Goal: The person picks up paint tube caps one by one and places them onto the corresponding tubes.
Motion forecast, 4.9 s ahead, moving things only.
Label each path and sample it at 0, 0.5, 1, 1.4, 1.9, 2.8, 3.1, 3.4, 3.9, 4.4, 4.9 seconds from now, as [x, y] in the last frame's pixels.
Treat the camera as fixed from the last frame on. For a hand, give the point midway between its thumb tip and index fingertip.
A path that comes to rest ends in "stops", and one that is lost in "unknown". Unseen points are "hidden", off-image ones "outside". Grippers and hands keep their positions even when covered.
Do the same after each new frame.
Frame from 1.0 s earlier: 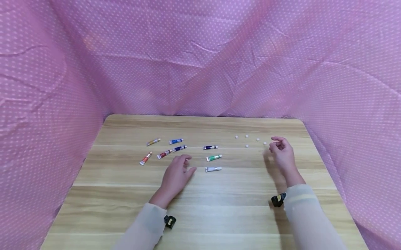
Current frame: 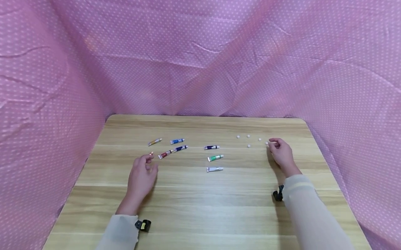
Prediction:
orange paint tube: [151, 154] [151, 154] [151, 154] [148, 159] [148, 161] [149, 163] [148, 163] [150, 164] [154, 165] [158, 165] [166, 165]
small white cap: [266, 143] [266, 143] [266, 143] [266, 143] [268, 144] [275, 141] [278, 142] [282, 143] [280, 143] [276, 141] [269, 143]
left hand: [152, 160] [146, 161] [146, 160] [147, 160] [145, 163] [144, 163] [144, 163] [146, 164] [152, 164] [155, 164] [162, 164]
right hand: [266, 142] [263, 142] [263, 143] [263, 143] [265, 143] [272, 140] [275, 140] [277, 141] [276, 140] [273, 139] [266, 141]

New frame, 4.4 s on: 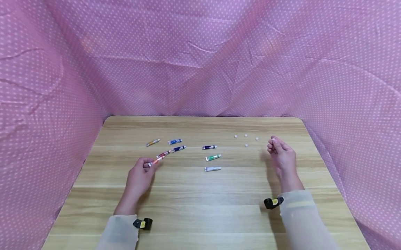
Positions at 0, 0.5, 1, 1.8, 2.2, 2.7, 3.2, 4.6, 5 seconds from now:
orange paint tube: [154, 162] [162, 162] [171, 163] [186, 163] [192, 162] [199, 161] [203, 164] stops
small white cap: [272, 140] [264, 141] [255, 144] [239, 150] [232, 152] [222, 156] [216, 162] stops
left hand: [152, 162] [159, 162] [167, 164] [182, 164] [187, 163] [194, 163] [199, 164] stops
right hand: [269, 138] [262, 140] [252, 144] [236, 150] [230, 152] [219, 157] [213, 161] [216, 164] [215, 161]

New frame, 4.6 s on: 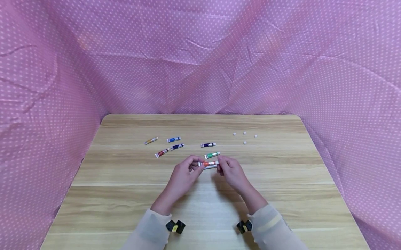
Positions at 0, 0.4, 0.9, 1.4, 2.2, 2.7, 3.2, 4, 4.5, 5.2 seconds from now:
orange paint tube: [207, 164] [205, 162] [206, 162] [208, 165] [211, 169] [213, 171] [211, 177] stops
small white cap: [217, 162] [215, 160] [217, 161] [218, 164] [219, 166] [221, 170] [220, 176] stops
left hand: [202, 163] [200, 162] [201, 162] [203, 165] [206, 171] [207, 174] [207, 178] [206, 178] [204, 178] [190, 168]
right hand: [215, 162] [214, 159] [214, 161] [215, 164] [217, 166] [226, 159] [240, 146] [248, 139] [246, 138] [243, 141]

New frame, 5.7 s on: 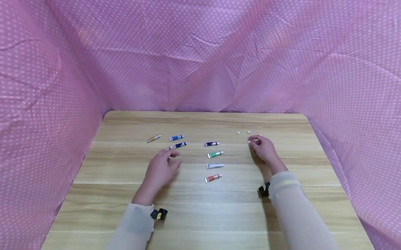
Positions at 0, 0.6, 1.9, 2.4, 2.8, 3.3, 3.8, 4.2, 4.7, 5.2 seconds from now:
dark red paint tube: [167, 149] [167, 149] [164, 153] [164, 152] [162, 152] [164, 156] [170, 158] [174, 160] [182, 162] [190, 162]
small white cap: [249, 142] [249, 143] [259, 140] [267, 140] [270, 140] [266, 140] [262, 141] [258, 141] [247, 146] [233, 152]
left hand: [178, 157] [165, 152] [163, 154] [162, 153] [159, 153] [162, 155] [168, 158] [173, 160] [181, 161] [188, 163]
right hand: [246, 141] [246, 142] [254, 139] [261, 138] [265, 139] [263, 138] [260, 139] [255, 140] [243, 145] [230, 151]

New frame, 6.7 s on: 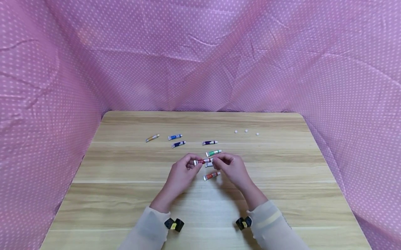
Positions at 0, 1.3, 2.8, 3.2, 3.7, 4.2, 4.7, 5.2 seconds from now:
dark red paint tube: [202, 162] [206, 163] [209, 169] [211, 175] [211, 184] [212, 187] [211, 185] [212, 189]
small white cap: [212, 160] [216, 162] [217, 168] [220, 173] [220, 183] [220, 186] [219, 185] [220, 189]
left hand: [199, 162] [203, 164] [205, 170] [206, 178] [207, 186] [207, 190] [206, 188] [207, 186]
right hand: [209, 159] [214, 162] [216, 168] [224, 159] [241, 141] [255, 129] [257, 125] [257, 128]

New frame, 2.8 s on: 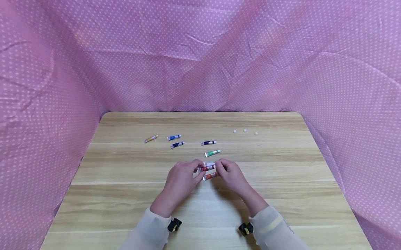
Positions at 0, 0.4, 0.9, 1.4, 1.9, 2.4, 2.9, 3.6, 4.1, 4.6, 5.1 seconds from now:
dark red paint tube: [207, 168] [209, 174] [209, 183] [210, 186] [209, 185] [210, 188] stops
small white cap: [216, 167] [218, 172] [218, 182] [218, 185] [217, 184] [218, 188] stops
small white cap: [256, 133] [256, 133] [256, 133] [256, 133] [256, 133] [256, 133] [256, 133] [257, 134] [256, 134] [262, 131] [270, 131]
left hand: [203, 169] [204, 177] [205, 185] [205, 189] [205, 187] [205, 185] [200, 173] [184, 159] [176, 150] [174, 148] [173, 147]
right hand: [214, 167] [222, 158] [239, 140] [253, 127] [255, 124] [255, 127] [254, 133] [253, 134] [253, 135] [258, 130] [266, 131]

